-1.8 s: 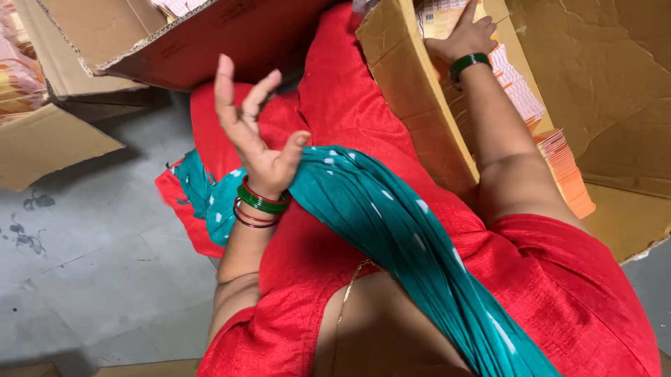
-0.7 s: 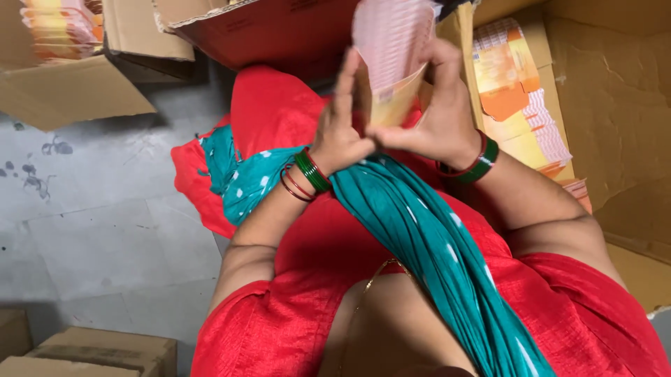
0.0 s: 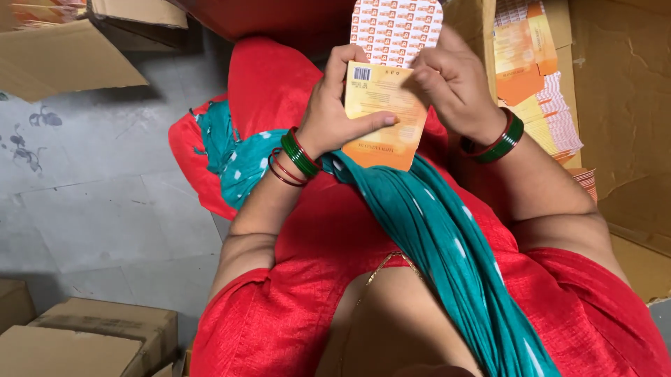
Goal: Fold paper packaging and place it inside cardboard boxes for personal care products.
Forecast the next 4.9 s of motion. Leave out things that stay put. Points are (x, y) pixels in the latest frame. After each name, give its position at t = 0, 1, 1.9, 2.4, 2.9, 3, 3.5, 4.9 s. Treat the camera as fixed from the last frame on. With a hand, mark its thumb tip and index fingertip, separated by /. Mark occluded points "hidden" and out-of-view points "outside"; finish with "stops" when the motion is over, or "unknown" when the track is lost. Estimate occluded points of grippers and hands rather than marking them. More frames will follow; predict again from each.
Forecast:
orange and yellow paper carton: (386, 99) (395, 114) hidden hidden hidden hidden hidden hidden
orange and yellow paper carton: (521, 47) (521, 47) (523, 31) (523, 27) (388, 69) (381, 76) (380, 109) hidden
left hand: (392, 120)/(365, 59) (400, 142)/(365, 44) (364, 104)/(291, 33) (371, 105)/(331, 39) (396, 119)/(314, 32) (387, 116)/(314, 22) (376, 109)/(325, 34) (327, 99)/(249, 39)
right hand: (417, 71)/(414, 77) (423, 72)/(426, 60) unknown

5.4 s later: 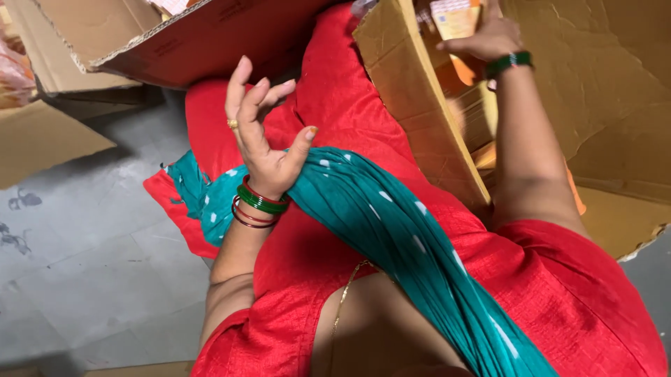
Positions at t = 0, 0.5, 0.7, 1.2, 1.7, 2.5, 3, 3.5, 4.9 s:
orange and yellow paper carton: (461, 29) (320, 105) (287, 130) (292, 133) (306, 142) (301, 151) hidden hidden hidden
orange and yellow paper carton: hidden (402, 78) (402, 78) (402, 78) (402, 78) (402, 78) (402, 78) (442, 38) (312, 103)
left hand: (313, 124)/(258, 82) (347, 139)/(273, 78) (323, 142)/(231, 86) (323, 152)/(261, 89) (324, 139)/(243, 91) (316, 142)/(252, 94) (283, 173)/(188, 109) (284, 133)/(209, 94) (323, 139)/(242, 80)
right hand: (446, 53)/outside (346, 122)/(370, 21) (317, 131)/(318, 65) (330, 99)/(333, 97) (336, 112)/(338, 96) (321, 127)/(306, 113) (470, 45)/(517, 0) (433, 24)/outside (316, 121)/(361, 12)

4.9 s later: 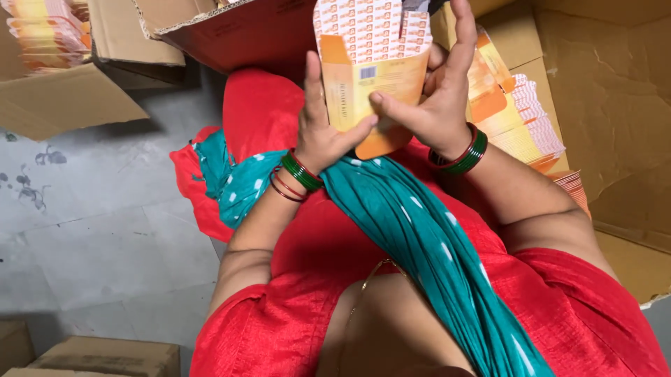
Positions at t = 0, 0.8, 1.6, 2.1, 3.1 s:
orange and yellow paper carton: (375, 86) (371, 133) (398, 85) hidden hidden
orange and yellow paper carton: (486, 75) (486, 75) (484, 63) (484, 60) (383, 106)
left hand: (372, 125)/(310, 55) (364, 127)/(316, 67) (366, 156)/(319, 86) (329, 111)/(254, 66) (385, 136)/(321, 57)
right hand: (377, 102)/(445, 7) (396, 99)/(406, 96) (435, 104)/(445, 87) (476, 57)/(501, 42) (388, 121)/(416, 52)

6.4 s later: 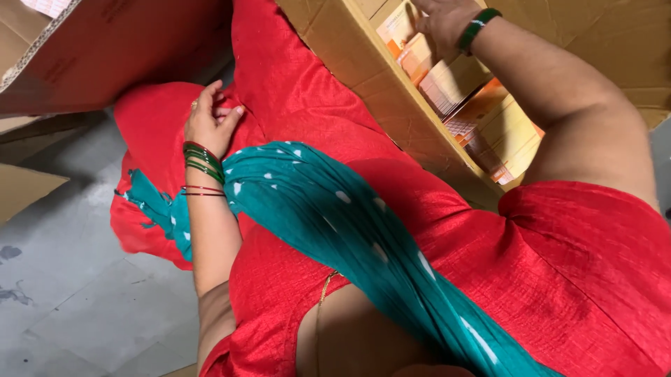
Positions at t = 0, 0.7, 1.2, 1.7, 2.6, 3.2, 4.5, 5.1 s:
stack of flat paper cartons: (440, 73) (439, 75) hidden hidden (85, 203) (188, 126) (145, 105) (141, 116)
left hand: (242, 111)/(219, 82) (237, 111)/(214, 85) (233, 112)/(209, 86) (239, 109)/(197, 66) (195, 97)/(228, 67) (204, 97)/(224, 66) (169, 81)/(194, 50) (128, 100)/(139, 60)

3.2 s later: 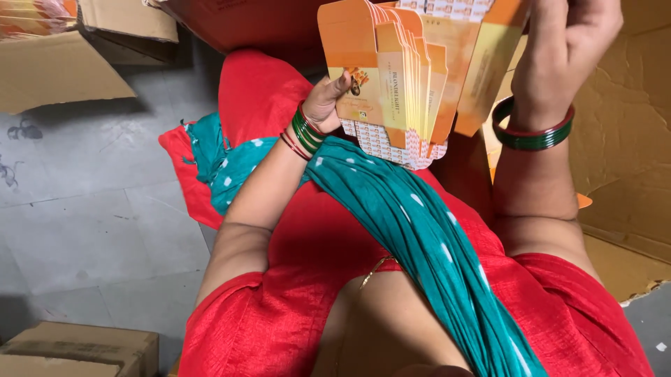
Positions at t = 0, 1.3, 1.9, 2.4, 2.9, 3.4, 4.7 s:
stack of flat paper cartons: (386, 84) (372, 52) (364, 57) (390, 65) (398, 124) (605, 88) (508, 76)
left hand: (344, 76)/(368, 64) (325, 50)/(351, 41) (299, 43)/(325, 23) (353, 68)/(354, 13) (377, 136)/(401, 90) (317, 59)/(297, 7) (379, 95)/(381, 67)
right hand: outside/(540, 0) (364, 99)/(354, 70) (384, 61)/(393, 18) (458, 33)/outside (410, 138)/(410, 49) (634, 96)/(640, 61) (385, 88)/(420, 15)

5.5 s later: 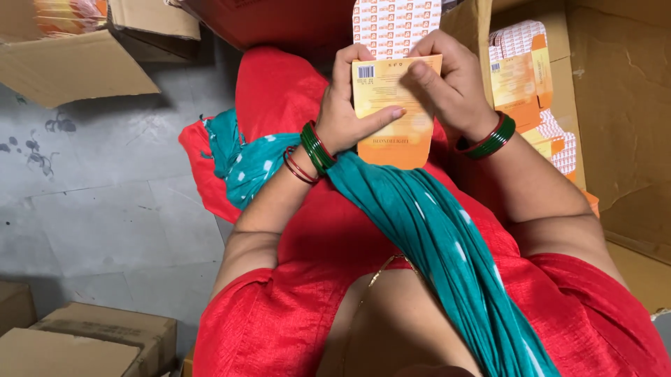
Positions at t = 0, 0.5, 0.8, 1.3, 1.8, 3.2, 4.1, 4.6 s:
orange and yellow paper carton: (395, 96) (400, 111) (405, 112) (399, 118) hidden hidden hidden hidden
orange and yellow paper carton: (517, 79) (517, 79) (517, 79) (517, 79) (507, 69) (389, 76) (393, 121) (423, 66)
left hand: (398, 113)/(368, 47) (396, 104)/(336, 26) (399, 117)/(360, 38) (393, 117)/(374, 79) (346, 97)/(270, 37) (388, 99)/(327, 18) (392, 123)/(351, 42) (370, 152)/(327, 60)
right hand: (413, 69)/(415, 59) (418, 71)/(430, 61) (419, 63)/(421, 54) (425, 109)/(422, 91) (504, 63)/(543, 40) (391, 87)/(464, 6) (414, 84)/(416, 64) (460, 86)/(478, 56)

